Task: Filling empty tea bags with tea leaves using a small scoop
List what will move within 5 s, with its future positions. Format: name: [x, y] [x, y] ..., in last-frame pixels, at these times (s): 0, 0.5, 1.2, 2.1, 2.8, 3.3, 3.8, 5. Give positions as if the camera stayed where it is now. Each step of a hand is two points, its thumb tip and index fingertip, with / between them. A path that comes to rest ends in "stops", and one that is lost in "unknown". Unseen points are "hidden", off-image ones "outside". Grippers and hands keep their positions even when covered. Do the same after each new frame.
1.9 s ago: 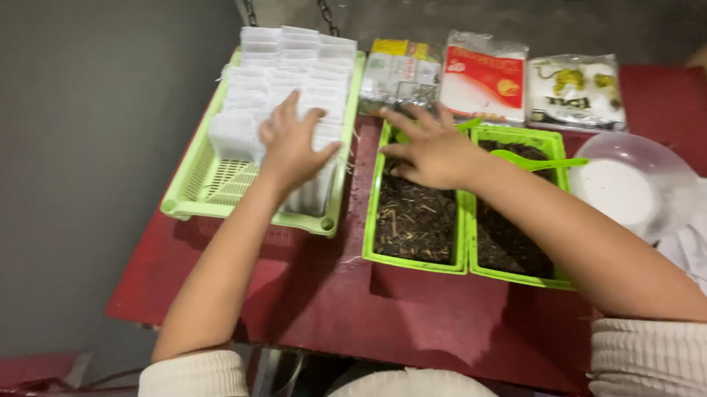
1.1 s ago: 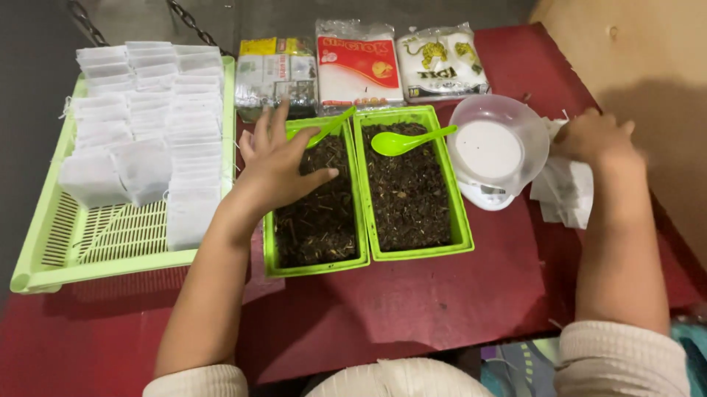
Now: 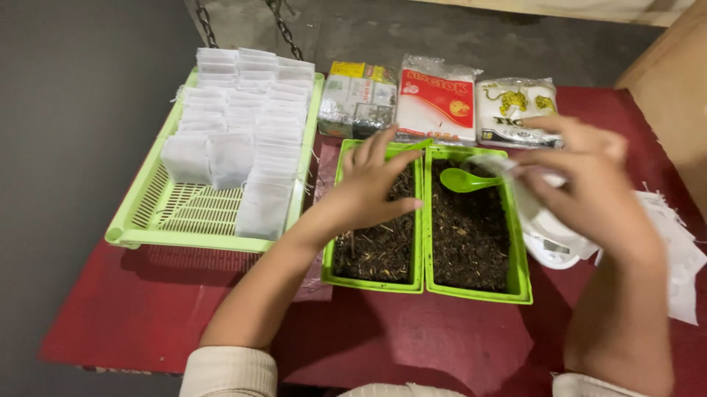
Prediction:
white drawstring tea bag: [497, 167] [427, 192] [415, 197] [398, 206] [419, 212] [421, 213] [423, 212] [423, 205]
left hand: [421, 206]/[422, 151] [412, 193]/[401, 191] [417, 188]/[413, 188] [426, 201]/[407, 198] [420, 207]/[417, 200] [422, 211]/[422, 202] [422, 211]/[424, 200] [411, 195]/[406, 195]
right hand: [521, 181]/[507, 169] [453, 190]/[435, 158] [448, 189]/[442, 190] [440, 209]/[434, 200] [444, 207]/[442, 205] [441, 209]/[440, 207] [439, 209]/[439, 209] [440, 204]/[445, 201]

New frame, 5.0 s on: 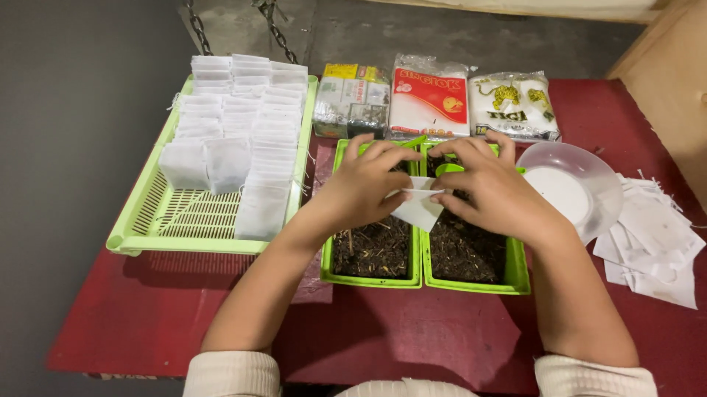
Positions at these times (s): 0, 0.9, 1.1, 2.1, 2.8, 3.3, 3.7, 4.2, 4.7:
white drawstring tea bag: [418, 203] [416, 197] [413, 195] [413, 196] [407, 204] [405, 197] [408, 217] [404, 205] [400, 199]
left hand: [405, 194]/[400, 194] [404, 191]/[402, 188] [408, 193]/[402, 189] [404, 195]/[399, 195] [396, 185]/[399, 174] [392, 182]/[402, 167] [402, 202]/[407, 179] [393, 196]/[407, 175] [386, 180]/[395, 181]
right hand: [434, 201]/[439, 198] [430, 200]/[439, 192] [426, 196]/[428, 193] [426, 199]/[425, 200] [422, 204]/[425, 202] [426, 205]/[420, 204] [424, 209]/[416, 204] [421, 208]/[420, 207] [419, 211]/[417, 208]

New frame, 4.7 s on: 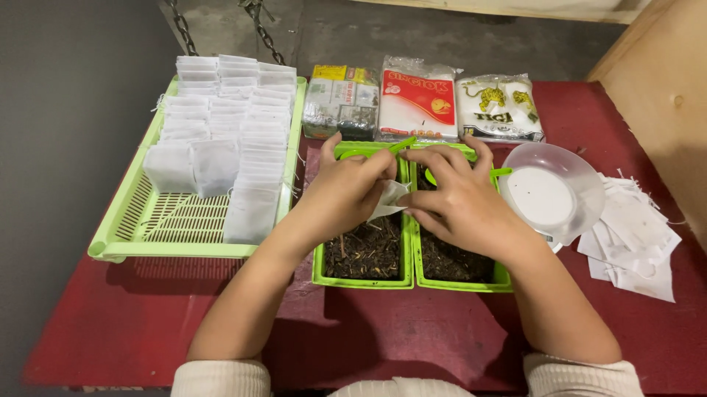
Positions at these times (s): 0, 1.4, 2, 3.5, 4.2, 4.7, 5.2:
white drawstring tea bag: [390, 200] [400, 193] [401, 198] [396, 209] [400, 212] [398, 209] [401, 179]
left hand: [376, 181]/[385, 182] [386, 188]/[398, 172] [377, 195]/[388, 195] [387, 212]/[388, 208] [390, 204]/[388, 199] [391, 199]/[387, 191] [421, 221]/[404, 123]
right hand: [409, 211]/[407, 209] [412, 196]/[408, 180] [415, 206]/[419, 191] [412, 211]/[417, 203] [421, 212]/[422, 208] [421, 212]/[419, 206] [405, 195]/[405, 187]

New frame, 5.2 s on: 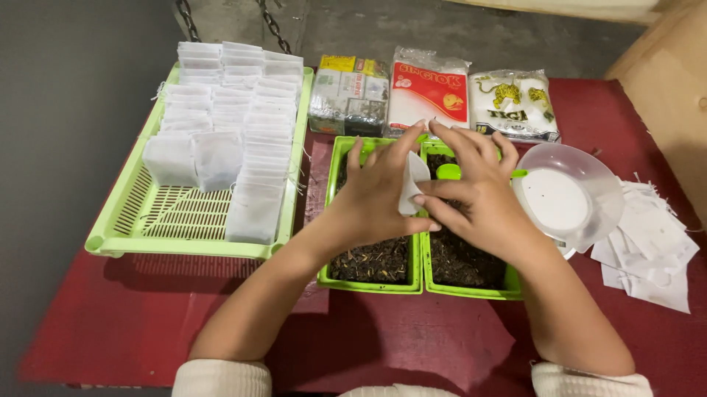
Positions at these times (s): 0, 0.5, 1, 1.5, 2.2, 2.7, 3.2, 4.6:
white drawstring tea bag: [413, 183] [420, 208] [388, 166] [379, 159] [376, 158] [384, 164] [385, 167] [394, 176]
green plastic scoop: hidden hidden [470, 176] [460, 168] [460, 168] [486, 178] [486, 179] [494, 167]
left hand: [433, 227]/[419, 124] [414, 218]/[449, 160] [410, 183]/[396, 114] [400, 177]/[385, 107] [395, 178]/[381, 104] [404, 185]/[392, 116] [408, 189]/[397, 119] [414, 206]/[413, 133]
right hand: [417, 200]/[417, 191] [423, 206]/[422, 193] [497, 183]/[496, 164] [481, 176]/[484, 166] [485, 175]/[485, 166] [492, 160]/[497, 152] [507, 175]/[505, 166] [523, 151]/[518, 153]

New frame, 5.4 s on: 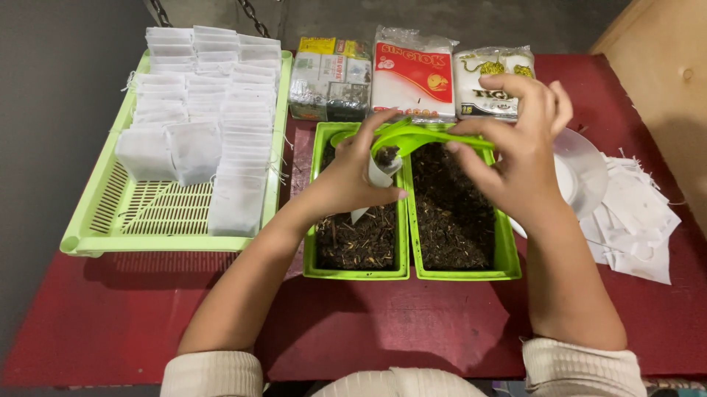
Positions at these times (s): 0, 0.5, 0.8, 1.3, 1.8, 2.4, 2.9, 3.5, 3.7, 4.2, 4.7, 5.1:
white drawstring tea bag: [380, 174] [373, 166] [376, 166] [373, 165] [376, 159] [374, 155] [376, 158] [376, 159] [375, 158] [375, 159] [378, 159] [381, 165]
green plastic scoop: [424, 137] [420, 137] [418, 148] [410, 149] [464, 123] [460, 147] [464, 155] [471, 155] [470, 155] [468, 153] [480, 142] [465, 135]
left hand: [403, 196]/[397, 113] [398, 190]/[384, 104] [401, 189]/[386, 103] [398, 186]/[386, 103] [396, 182]/[379, 97] [394, 184]/[380, 101] [393, 187]/[384, 104] [396, 185]/[388, 105] [396, 185]/[387, 106] [397, 186]/[390, 107] [401, 188]/[390, 109] [401, 194]/[393, 112]
right hand: [450, 141]/[456, 134] [446, 159]/[456, 146] [443, 175]/[450, 155] [440, 162]/[440, 156] [492, 123]/[505, 120] [479, 144]/[479, 135] [481, 146]/[488, 143] [487, 138]/[490, 145] [485, 138]/[489, 143] [492, 135]/[494, 157] [507, 120]/[505, 124] [497, 115]/[490, 119]

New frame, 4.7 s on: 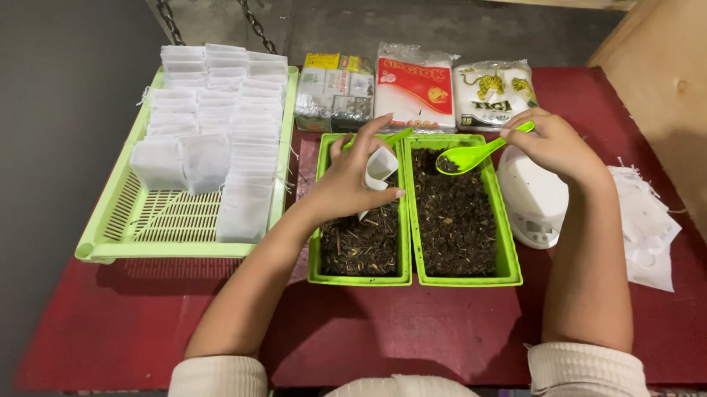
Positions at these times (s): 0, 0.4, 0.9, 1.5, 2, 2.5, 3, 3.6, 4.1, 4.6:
white drawstring tea bag: [379, 170] [381, 175] [379, 190] [366, 171] [345, 173] [341, 173] [372, 185] [418, 177] [417, 167] [419, 158]
green plastic scoop: [477, 153] [462, 146] [426, 154] [442, 133] [456, 150] [453, 151] [462, 143] stops
left hand: [400, 197]/[389, 122] [401, 203]/[393, 125] [406, 207]/[397, 122] [393, 188]/[373, 104] [358, 165]/[359, 95] [338, 162]/[352, 88] [394, 202]/[396, 120] [405, 200]/[403, 191] [408, 179]/[413, 164] [401, 192]/[406, 159]
right hand: [503, 132]/[501, 135] [493, 127]/[486, 131] [455, 147]/[461, 144] [484, 136]/[483, 137] [477, 135]/[489, 136] [471, 138]/[498, 134] [408, 197]/[402, 169] [424, 179]/[436, 160] [427, 193]/[420, 161] [416, 196]/[419, 140]

